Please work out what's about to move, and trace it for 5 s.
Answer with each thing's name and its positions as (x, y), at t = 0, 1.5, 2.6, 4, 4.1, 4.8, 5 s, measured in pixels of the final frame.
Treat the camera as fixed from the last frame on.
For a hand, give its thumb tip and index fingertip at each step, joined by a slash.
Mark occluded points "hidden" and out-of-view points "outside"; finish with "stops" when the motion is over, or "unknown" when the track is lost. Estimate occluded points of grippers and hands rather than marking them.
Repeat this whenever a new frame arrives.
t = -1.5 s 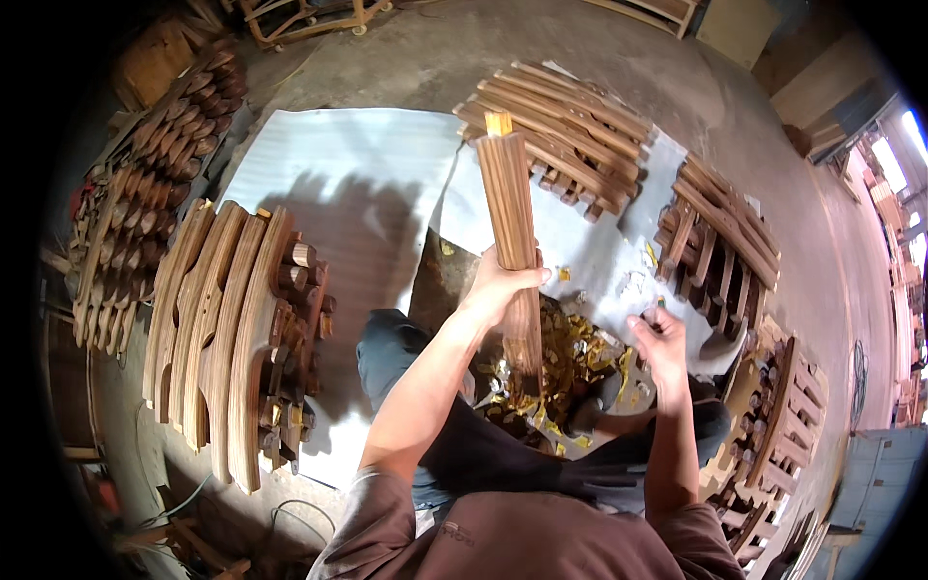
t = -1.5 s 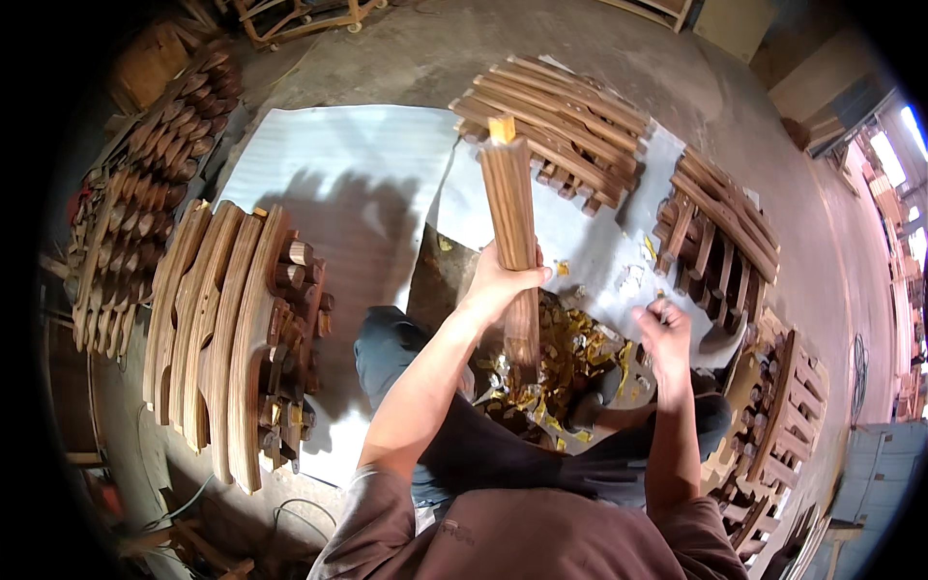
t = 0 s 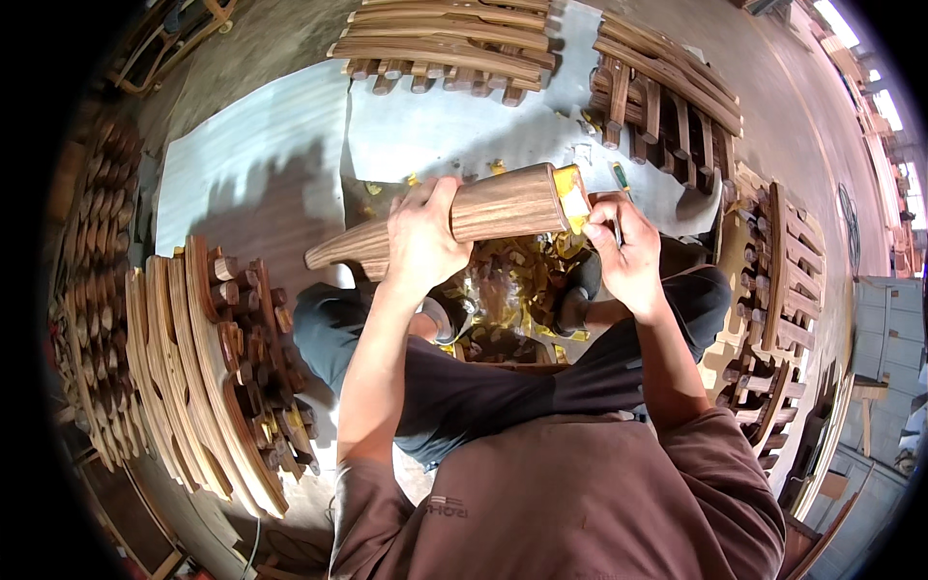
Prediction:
shaped wooden furniture rail: (442, 220) (464, 245) (369, 218) (453, 149) (457, 159) (570, 214) (623, 143)
strip of yellow tape: (571, 197) (617, 199) hidden hidden hidden hidden hidden
left hand: (461, 230)/(457, 181) (475, 259)/(489, 211) (264, 223)/(249, 184) (456, 213)/(434, 156) (458, 201)/(464, 162) (496, 209)/(546, 213) (462, 179)/(479, 182)
right hand: (585, 224)/(597, 220) (650, 188)/(647, 177) (616, 260)/(628, 244) (488, 250)/(513, 204) (492, 264)/(505, 224) (608, 233)/(610, 183) (653, 172)/(660, 139)

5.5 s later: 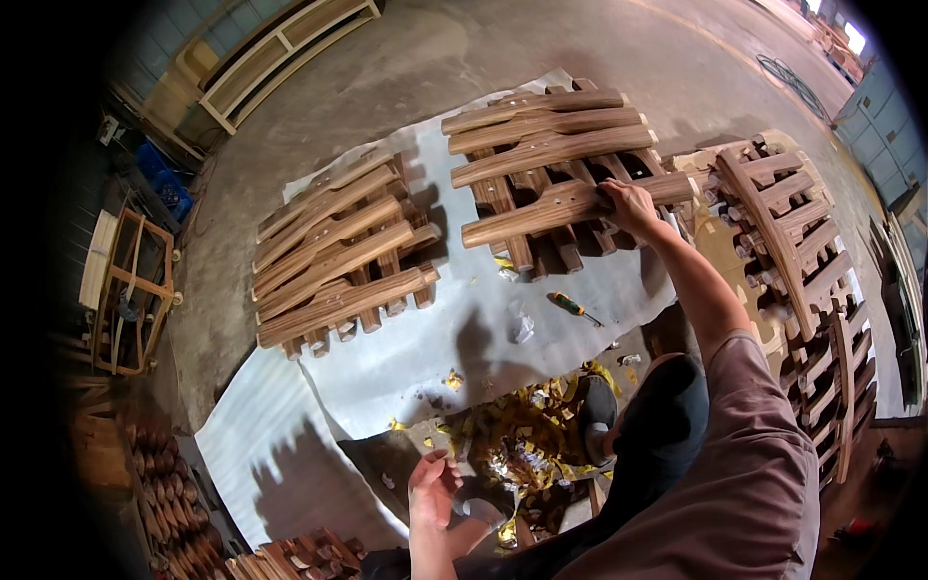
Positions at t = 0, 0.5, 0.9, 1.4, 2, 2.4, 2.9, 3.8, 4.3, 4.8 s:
shaped wooden furniture rail: (573, 206) (563, 178) stops
shaped wooden furniture rail: outside outside outside outside outside outside (402, 526) (423, 494) (317, 508) (296, 528)
small metal utility knife: hidden hidden hidden (537, 352) (526, 423) (414, 558) (467, 480) (525, 452) (561, 448) (505, 545)
strip of yellow tape: hidden hidden hidden hidden hidden hidden hidden hidden (521, 576) (479, 516)
crumpled white plastic wad: hidden hidden hidden hidden outside (297, 496) (456, 416) (475, 434) (487, 400) (487, 400)
left hand: (440, 462)/(443, 452) (454, 461)/(454, 452) (460, 450)/(457, 441) (340, 571)/(320, 573) outside (364, 575)/(298, 551) (464, 499)/(397, 470) (473, 483)/(415, 450) (370, 461)/(385, 437) (322, 468)/(332, 446)
right hand: (611, 212)/(601, 187) (612, 179)/(596, 155) (592, 181)/(583, 168) (549, 352)/(549, 340) (512, 449)/(515, 447) (387, 571)/(363, 553) (451, 495)/(449, 471) (488, 466)/(491, 455) (550, 458)/(548, 455) (480, 555)/(463, 545)

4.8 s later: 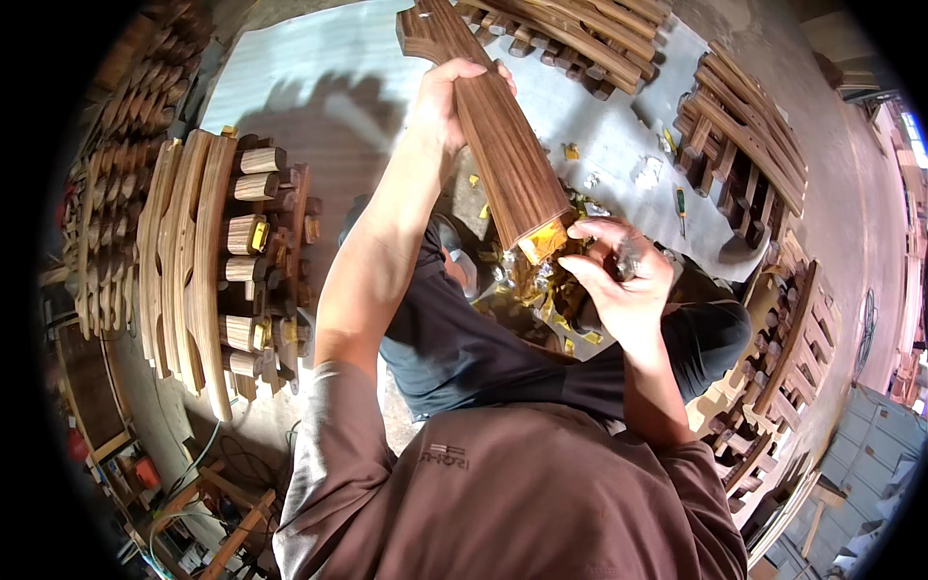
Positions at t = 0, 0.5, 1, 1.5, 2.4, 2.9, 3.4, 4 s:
shaped wooden furniture rail: (452, 51) (428, 61) (430, 61) (432, 58) (368, 63) (376, 68) (380, 71) (390, 55)
small metal utility knife: (626, 258) (574, 250) (599, 245) (555, 244) (583, 283) (579, 228) (735, 254) (570, 221)
strip of yellow tape: (545, 241) (554, 237) (539, 257) (539, 262) (537, 225) (552, 196) (549, 212) hidden
left hand: (478, 68)/(501, 68) (473, 74)/(485, 71) (467, 79)/(474, 72) (479, 86)/(474, 75) (395, 71)/(407, 44) (412, 68)/(424, 56) (417, 71)/(432, 67) (433, 73)/(448, 60)
right hand: (569, 257)/(585, 226) (548, 252)/(573, 232) (573, 242)/(580, 242) (546, 256)/(561, 255) (561, 303)/(566, 308) (552, 231)/(560, 222) (686, 225)/(680, 230) (544, 235)/(557, 243)

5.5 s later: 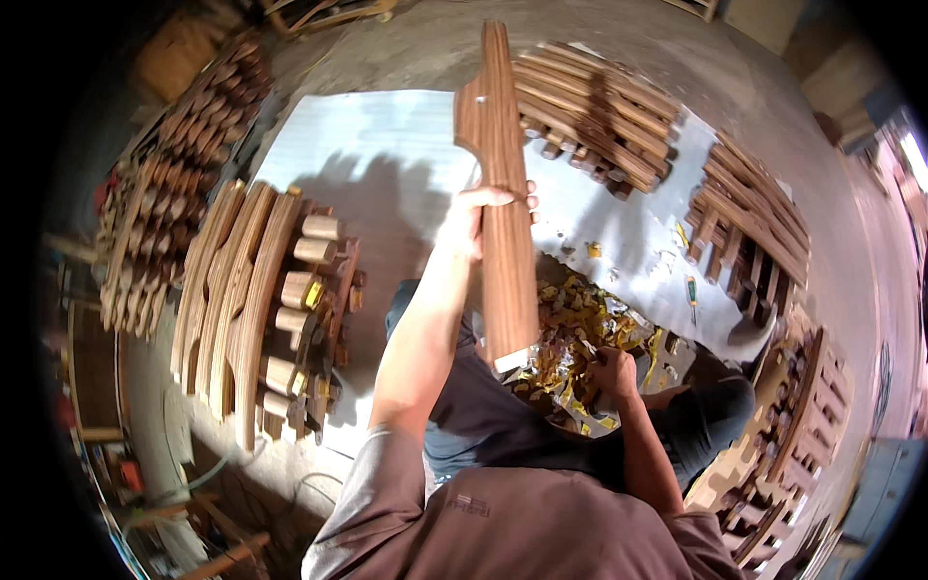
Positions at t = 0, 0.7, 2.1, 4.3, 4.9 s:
shaped wooden furniture rail: (496, 138) (554, 205) (578, 240) (808, 374) (808, 424)
small metal utility knife: (594, 355) hidden (612, 342) (793, 426) (796, 453)
left hand: (505, 195)/(526, 173) (510, 203)/(536, 229) (556, 232)/(576, 250) (601, 255)/(613, 265) (553, 286)/(559, 293)
right hand: (589, 362)/(597, 355) (578, 356)/(593, 345) (600, 351)/(611, 342) (788, 423)/(800, 428) (790, 453)/(793, 461)

